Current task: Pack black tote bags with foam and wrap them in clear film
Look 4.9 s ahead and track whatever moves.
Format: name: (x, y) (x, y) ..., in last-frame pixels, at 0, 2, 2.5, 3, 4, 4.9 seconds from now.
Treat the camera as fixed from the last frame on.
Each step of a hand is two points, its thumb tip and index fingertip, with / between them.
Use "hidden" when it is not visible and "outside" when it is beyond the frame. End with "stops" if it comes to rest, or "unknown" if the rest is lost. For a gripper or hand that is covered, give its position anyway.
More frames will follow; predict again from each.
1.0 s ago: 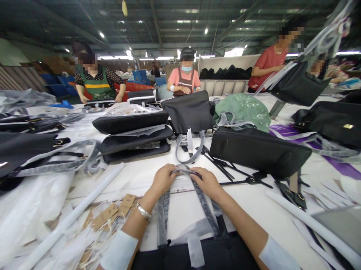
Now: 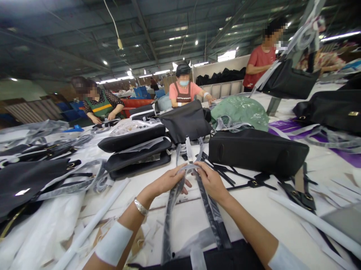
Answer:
black tote bag with film-wrapped handles: (200, 259) hidden hidden outside outside outside
small white foam wrap piece: hidden hidden (95, 192) (120, 184) (220, 202) (222, 203)
right hand: (199, 169)/(193, 164) outside (94, 197)/(95, 190) (120, 202)/(132, 198) (215, 206)/(210, 204) (218, 214)/(212, 204)

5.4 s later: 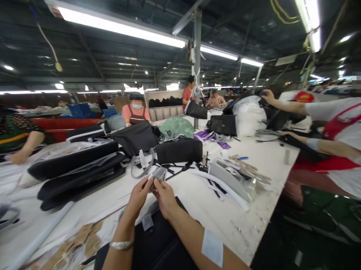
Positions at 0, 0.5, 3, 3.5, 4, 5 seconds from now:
black tote bag with film-wrapped handles: (155, 244) (152, 258) (151, 238) (157, 253) (156, 243) (119, 237)
right hand: (154, 180)/(151, 178) (158, 182)/(157, 185) unknown

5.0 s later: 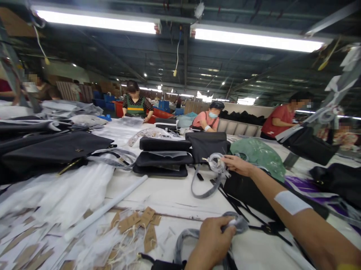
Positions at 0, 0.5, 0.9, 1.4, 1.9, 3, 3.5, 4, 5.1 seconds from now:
black tote bag with film-wrapped handles: (175, 265) outside outside outside outside outside outside outside outside
small white foam wrap piece: (236, 222) (231, 217) (228, 213) (223, 209) (232, 217) (236, 221) stops
brown and white cardboard strip: (227, 157) (109, 115) (171, 155) (228, 222) (229, 222) (225, 216) (227, 220) (229, 225) (229, 226)
coiled strap in clear film: (217, 163) (90, 132) hidden hidden hidden hidden hidden hidden hidden
right hand: (219, 159)/(221, 163) (92, 118)/(99, 117) (172, 163)/(170, 170) (233, 230)/(230, 229) (230, 226)/(224, 222) (236, 223)/(225, 220) (244, 223)/(234, 225) (233, 228)/(227, 224) (232, 230)/(225, 227)

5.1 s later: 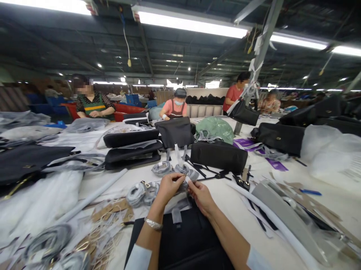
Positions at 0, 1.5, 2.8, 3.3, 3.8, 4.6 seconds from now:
black tote bag with film-wrapped handles: (183, 241) (191, 204) (193, 208) (203, 241) (204, 242) (204, 235)
piece of clear tape: hidden hidden hidden hidden (321, 218) outside
right hand: (188, 181)/(186, 182) (195, 177)/(191, 181) (194, 176)/(188, 181) (236, 194)/(232, 187) (318, 220)/(321, 228) outside

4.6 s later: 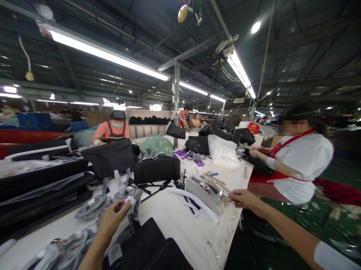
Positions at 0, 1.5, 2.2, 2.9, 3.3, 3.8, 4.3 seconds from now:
black tote bag with film-wrapped handles: (148, 251) outside (143, 252) (139, 243) outside outside outside
small white foam wrap piece: (134, 197) (129, 200) (135, 198) (141, 199) (135, 199) (132, 199) (105, 196)
piece of clear tape: (226, 194) (132, 201) (134, 208) (140, 207) (134, 207) hidden hidden
left hand: (130, 200)/(129, 201) (130, 203)/(130, 202) (132, 203)/(130, 202) (137, 205)/(134, 204) (132, 202)/(132, 203) (133, 205)/(130, 193) (104, 198)/(100, 187)
right hand: (227, 194)/(228, 198) (128, 200)/(132, 207) (130, 203)/(134, 207) (134, 205)/(134, 205) (138, 200)/(138, 202) (136, 198)/(135, 198) (147, 192)/(144, 192)

